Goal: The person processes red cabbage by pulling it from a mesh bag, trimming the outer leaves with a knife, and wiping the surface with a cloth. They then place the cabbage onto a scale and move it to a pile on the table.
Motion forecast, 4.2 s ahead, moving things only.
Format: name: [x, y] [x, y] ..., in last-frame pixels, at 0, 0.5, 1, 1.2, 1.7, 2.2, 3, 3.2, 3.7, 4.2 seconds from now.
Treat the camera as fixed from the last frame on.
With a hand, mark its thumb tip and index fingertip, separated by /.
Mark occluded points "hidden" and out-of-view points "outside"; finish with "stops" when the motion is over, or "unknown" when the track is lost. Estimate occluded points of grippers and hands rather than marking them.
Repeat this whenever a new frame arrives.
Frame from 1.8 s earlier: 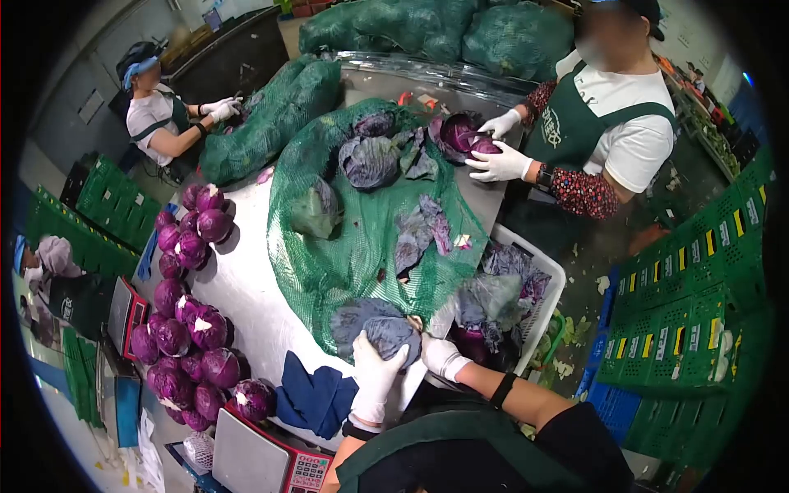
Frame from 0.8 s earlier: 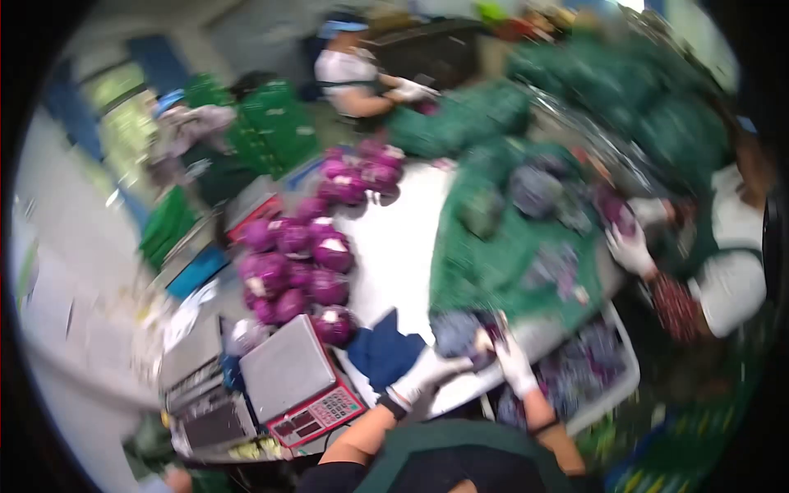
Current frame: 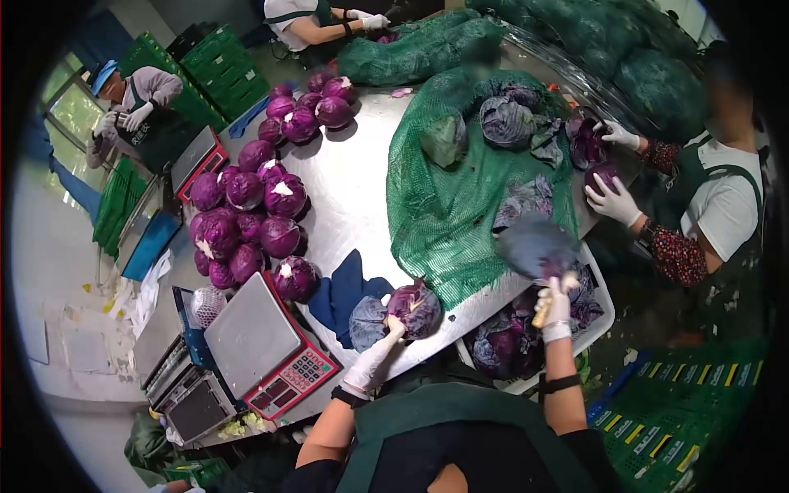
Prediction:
red cabbage: [413, 311] [433, 313] [426, 309] [420, 309] [390, 293] [426, 302] [447, 316] [429, 321] [442, 327] [426, 349]
wooden-handled knife: [546, 299] [465, 291] [459, 291] [472, 287] [585, 326] [477, 304] [499, 288] [500, 295] [482, 282] hidden
large blue-gray cabbage leaf: hidden [409, 269] [423, 268] [434, 264] [575, 289] hidden hidden hidden hidden hidden
purple cabbage leaf: hidden hidden hidden hidden hidden hidden [482, 294] [480, 306] [474, 303] [461, 343]
left hand: [393, 325]/[406, 315] [435, 316]/[446, 312] [437, 314]/[441, 303] [416, 305]/[421, 295] [392, 300]/[408, 280] [446, 334]/[418, 294] [464, 329]/[448, 285] [443, 338]/[428, 295] [442, 354]/[440, 300] [441, 367]/[416, 321]
right hand: [547, 278]/[540, 288] [463, 313]/[467, 304] [455, 315]/[460, 303] [464, 314]/[467, 295] [575, 346]/[574, 339] [470, 306]/[458, 303] [491, 298]/[485, 291] [502, 300]/[494, 301] [485, 291]/[479, 297] [451, 313]/[454, 306]

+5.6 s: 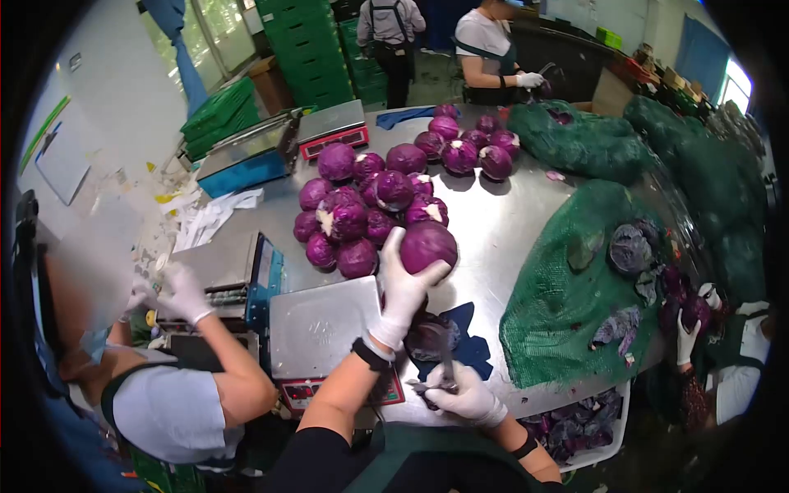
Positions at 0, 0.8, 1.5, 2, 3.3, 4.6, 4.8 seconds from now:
red cabbage: [694, 313] [694, 313] [559, 309] [486, 237] [343, 215] stops
red cabbage: [586, 248] [586, 248] [586, 248] [586, 248] [573, 250] [547, 375] [537, 389]
wooden-handled knife: [446, 367] [546, 332] [590, 310] [598, 293] [589, 227] [570, 365] [557, 370]
left hand: [441, 263]/[398, 231] [583, 288]/[580, 270] [565, 319]/[562, 287] [450, 231]/[471, 221] [552, 255]/[537, 246] [541, 380]/[554, 355] [524, 403]/[545, 379]
right hand: [437, 384]/[440, 373] [604, 326]/[614, 311] [581, 311]/[580, 303] [591, 293]/[590, 278] [580, 243]/[588, 229] [557, 383]/[565, 355] [538, 406]/[556, 371]

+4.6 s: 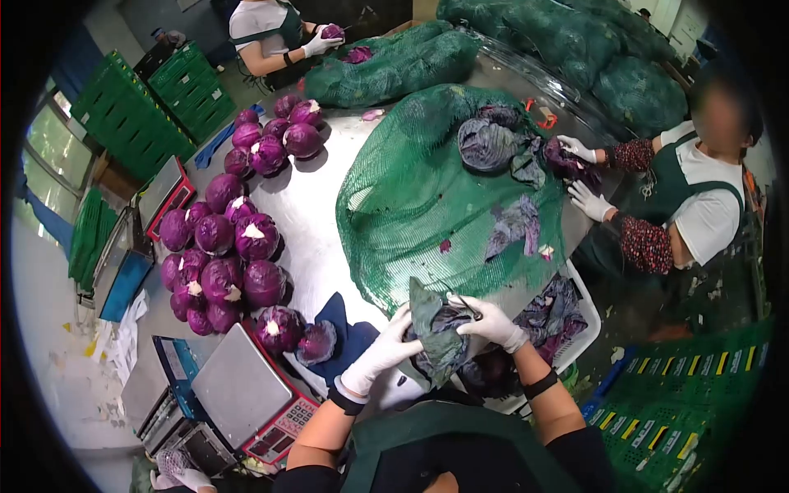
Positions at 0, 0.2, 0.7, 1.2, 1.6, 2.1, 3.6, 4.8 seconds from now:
red cabbage: [440, 330] [438, 348] [428, 362] [429, 362] [436, 351] [430, 372] [437, 356] [384, 385]
wooden-handled knife: [464, 306] [445, 323] [542, 319] [471, 354] [481, 353] [472, 432] [472, 348] [502, 358]
left hand: [428, 344]/[430, 310] [436, 366]/[441, 334] [430, 387]/[411, 338] [412, 390]/[395, 349] [327, 347]/[319, 338] [447, 402]/[448, 370] [455, 367]/[420, 326] [376, 389]/[351, 366]
right hand: [458, 332]/[453, 297] [445, 368]/[446, 324] [533, 331]/[541, 325] [446, 376]/[473, 343] [464, 366]/[480, 347] [468, 443]/[468, 438] [476, 357]/[478, 355] [505, 370]/[512, 340]

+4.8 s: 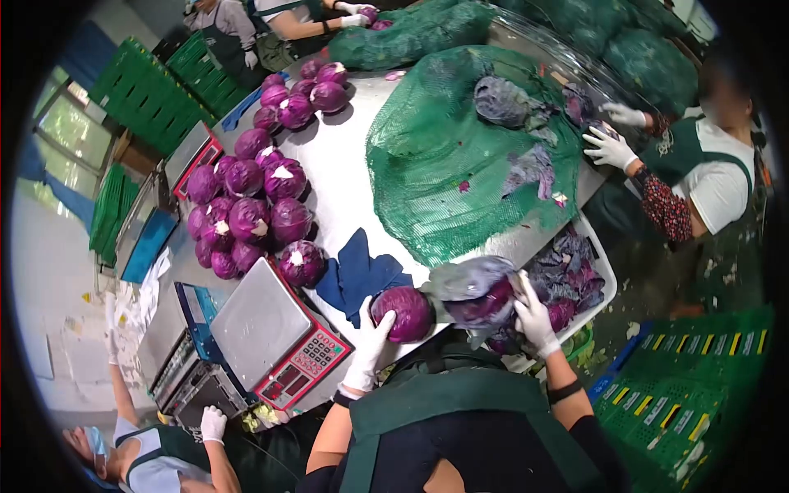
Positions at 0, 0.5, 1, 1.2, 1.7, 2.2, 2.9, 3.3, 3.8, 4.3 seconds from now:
red cabbage: [401, 314] [443, 314] [446, 285] [448, 275] [453, 286] [461, 282] [399, 283] [320, 269] [215, 252] [212, 233]
wooden-handled knife: [518, 291] [478, 300] [476, 286] [460, 272] [513, 252] [489, 273] [440, 313] [431, 312] [466, 278] [487, 274]
left hand: [393, 316]/[370, 296] [442, 337]/[408, 296] [460, 300]/[421, 268] [463, 288]/[440, 257] [453, 308]/[428, 267] [465, 312]/[434, 267] [371, 288]/[387, 276] [271, 284]/[300, 250] [193, 263]/[212, 261] [206, 190]/[213, 185]
right hand: [521, 303]/[526, 273] [472, 303]/[467, 292] [478, 304]/[473, 291] [465, 286]/[458, 272] [512, 257]/[514, 247] [489, 261]/[489, 257] [442, 317]/[440, 305] [436, 328]/[432, 308] [457, 289]/[461, 264] [488, 282]/[491, 279]

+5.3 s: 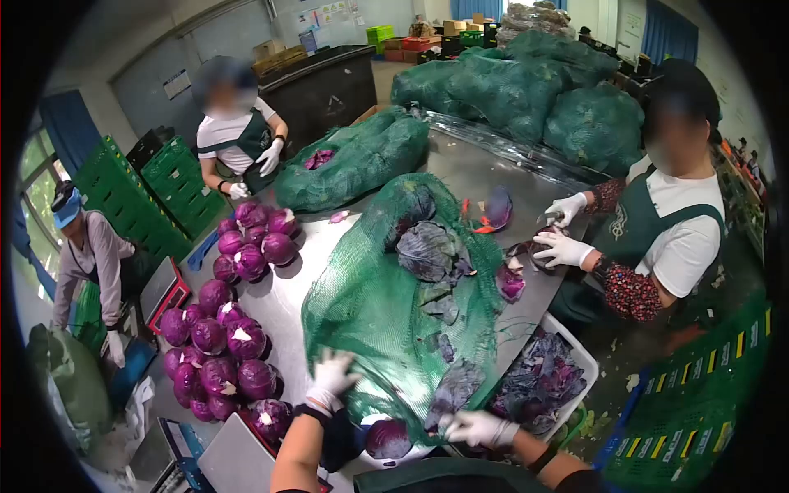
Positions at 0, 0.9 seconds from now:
leafy red cabbage: [430, 250] [378, 269]
wooden-handled knife: [446, 425] [434, 234]
green mesh bag: [394, 314] [347, 307]
left hand: [358, 380]/[350, 357] [389, 285]/[357, 269]
right hand: [452, 433]/[449, 426] [425, 245]/[425, 231]

